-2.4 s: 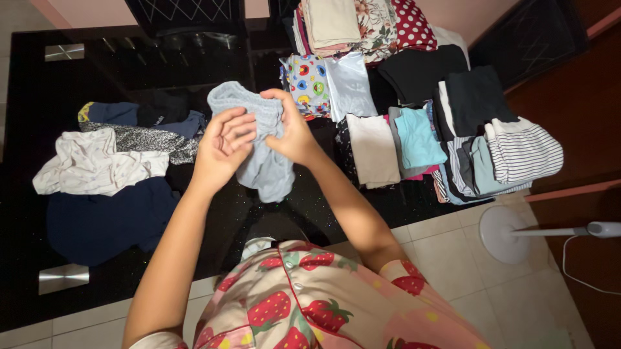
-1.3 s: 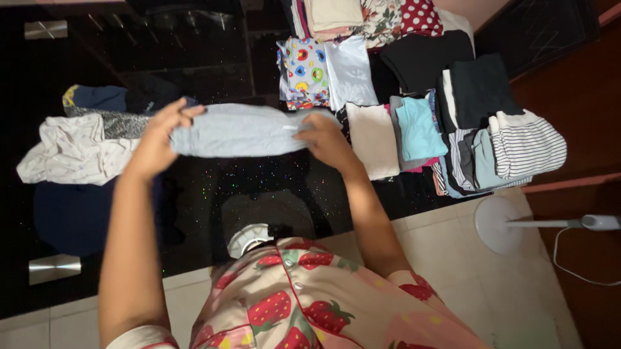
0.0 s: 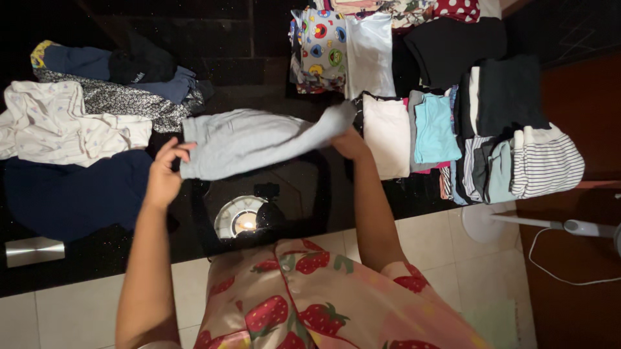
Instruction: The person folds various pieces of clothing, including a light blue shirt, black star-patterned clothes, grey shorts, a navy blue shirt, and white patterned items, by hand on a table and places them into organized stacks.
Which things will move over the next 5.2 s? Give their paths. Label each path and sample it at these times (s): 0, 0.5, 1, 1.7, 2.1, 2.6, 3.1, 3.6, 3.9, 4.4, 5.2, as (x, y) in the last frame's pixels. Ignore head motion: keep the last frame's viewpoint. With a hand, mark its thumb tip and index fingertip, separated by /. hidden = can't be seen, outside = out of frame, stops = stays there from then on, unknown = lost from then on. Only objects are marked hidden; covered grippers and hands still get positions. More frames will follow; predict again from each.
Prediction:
light grey shorts: (254, 142) (259, 167) (245, 168) (273, 171) (359, 214) (446, 244) (564, 233) (571, 154) (560, 147) (562, 161) (619, 170)
left hand: (189, 169)/(184, 162) (198, 185)/(197, 172) (228, 186)/(200, 178) (257, 171)/(257, 168) (358, 197)/(359, 197) (445, 209)/(441, 218) (553, 232)/(539, 184) (575, 132)/(560, 105) (560, 127)/(545, 97) (573, 148)/(575, 125) (592, 168)/(594, 147)
right hand: (326, 137)/(324, 128) (304, 168)/(323, 156) (275, 171)/(283, 146) (266, 211)/(259, 188) (387, 207)/(403, 194) (489, 250)/(473, 240) (597, 250)/(591, 234) (606, 173)/(590, 164) (586, 152)/(603, 135) (568, 140)/(567, 124) outside

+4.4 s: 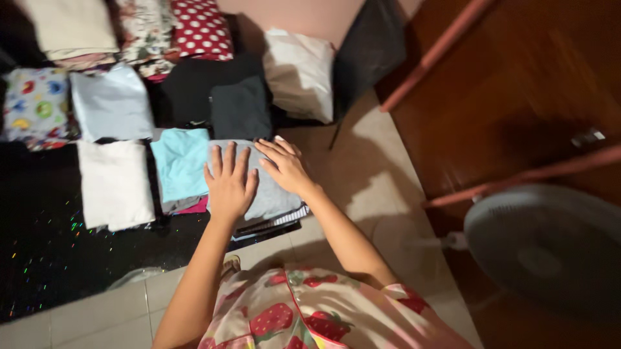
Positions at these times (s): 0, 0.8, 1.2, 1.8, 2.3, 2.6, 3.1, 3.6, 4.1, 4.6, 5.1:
navy blue printed shirt: outside outside outside outside outside outside outside outside outside (12, 271) (9, 273)
left hand: (255, 172)/(245, 149) (201, 208)/(184, 188) outside outside outside outside outside outside outside (28, 292)/outside outside
right hand: (262, 162)/(258, 145) (239, 166)/(232, 146) (108, 290)/(87, 284) outside outside outside outside outside (26, 315)/(2, 295) (73, 266)/(66, 228) (58, 209)/(65, 213)

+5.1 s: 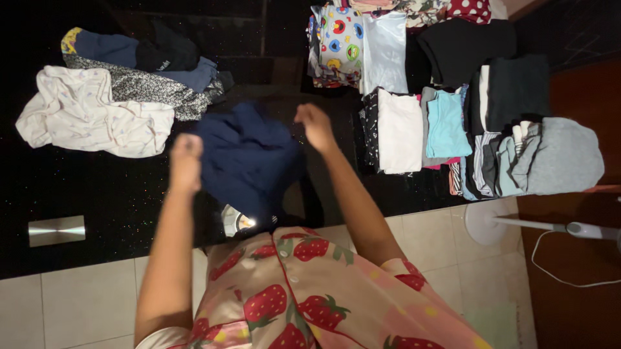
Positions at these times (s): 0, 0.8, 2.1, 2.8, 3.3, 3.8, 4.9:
navy blue printed shirt: (247, 160) (200, 103) (234, 154) (203, 150) (235, 145) (238, 129) (256, 136)
left hand: (199, 136)/(197, 146) (119, 133)/(122, 112) (218, 146)/(228, 136) (108, 123)/(93, 134) (181, 168)/(146, 195) (135, 116)/(125, 111) (194, 165)/(198, 158)
right hand: (297, 115)/(297, 121) (312, 95)/(305, 78) (268, 153)/(271, 138) (289, 128)/(283, 117) (303, 142)/(334, 122) (330, 93)/(318, 88) (239, 157)/(250, 140)

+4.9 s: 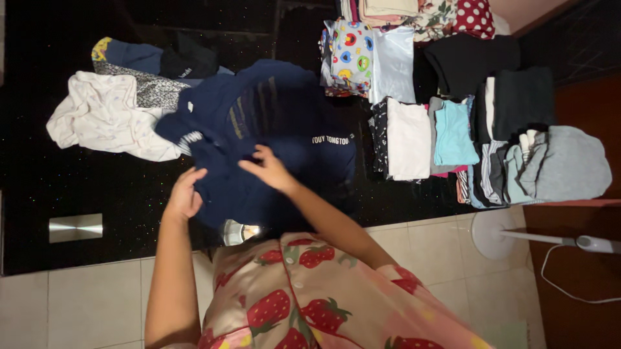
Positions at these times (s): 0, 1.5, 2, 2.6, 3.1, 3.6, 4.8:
navy blue printed shirt: (264, 143) (271, 169) (298, 187) (274, 149) (290, 141) (279, 172) (292, 50)
left hand: (202, 171)/(207, 165) (280, 144)/(286, 144) (299, 155)/(302, 160) (260, 89)/(259, 92) (262, 131)/(262, 126) (276, 147)/(265, 109) (173, 66)/(175, 11)
right hand: (246, 165)/(257, 149) (300, 173)/(293, 166) (351, 139)/(332, 136) (293, 132)/(295, 125) (301, 89)/(301, 82) (290, 114)/(294, 114) (436, 48)/(462, 26)

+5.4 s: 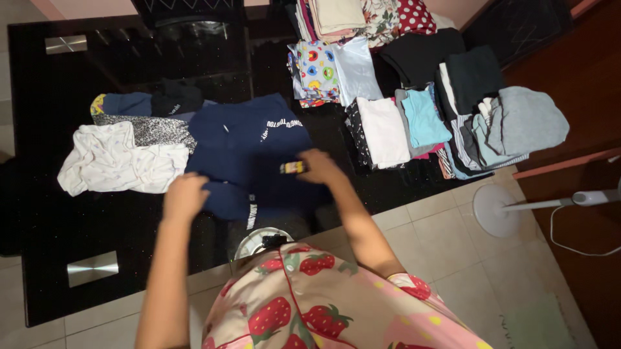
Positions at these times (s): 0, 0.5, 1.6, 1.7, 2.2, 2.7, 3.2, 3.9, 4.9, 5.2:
navy blue printed shirt: (252, 160) (252, 159) (241, 120) (244, 134) (244, 165) (239, 193) (239, 206) (209, 120) (245, 191) (242, 194)
left hand: (206, 195)/(205, 181) (240, 190)/(226, 171) (101, 127)/(104, 116) (108, 150)/(113, 134) (209, 214)/(208, 190) (211, 217)/(206, 194) (183, 205)/(142, 214) (52, 114)/(55, 113) (150, 219)/(142, 213) (203, 217)/(194, 198)
right hand: (298, 177)/(298, 156) (262, 157)/(253, 146) (375, 75)/(372, 69) (379, 84)/(370, 86) (302, 178)/(293, 159) (295, 178)/(295, 167) (316, 168)/(330, 158) (370, 62)/(372, 58) (328, 179)/(331, 178) (300, 181)/(298, 171)

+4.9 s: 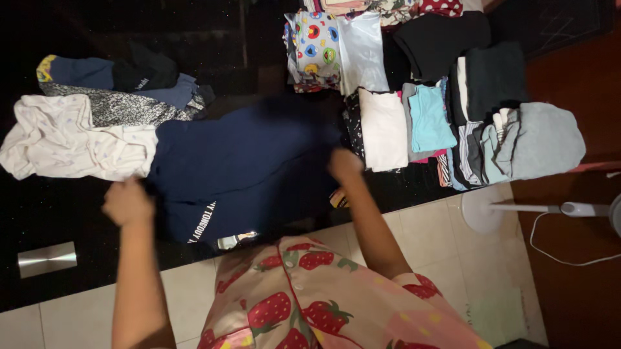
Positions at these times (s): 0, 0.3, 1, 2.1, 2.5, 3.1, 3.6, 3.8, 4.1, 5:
navy blue printed shirt: (247, 170) (245, 173) (251, 182) (238, 188) (212, 183) (236, 187) (213, 191) (216, 197) (221, 202) (296, 163)
left hand: (146, 193)/(136, 185) (203, 194)/(193, 174) (154, 153)/(154, 141) (182, 188)/(166, 175) (145, 190)/(187, 175) (248, 199)/(231, 174) (189, 192)/(193, 185) (202, 202)/(194, 191) (207, 199)/(194, 200) (288, 155)/(283, 153)
right hand: (335, 163)/(338, 162) (305, 164)/(304, 153) (327, 121)/(325, 112) (327, 161)/(333, 153) (230, 206)/(223, 170) (272, 173)/(285, 159) (206, 218)/(194, 192) (225, 195)/(211, 181) (236, 223)/(219, 196) (305, 160)/(316, 139)

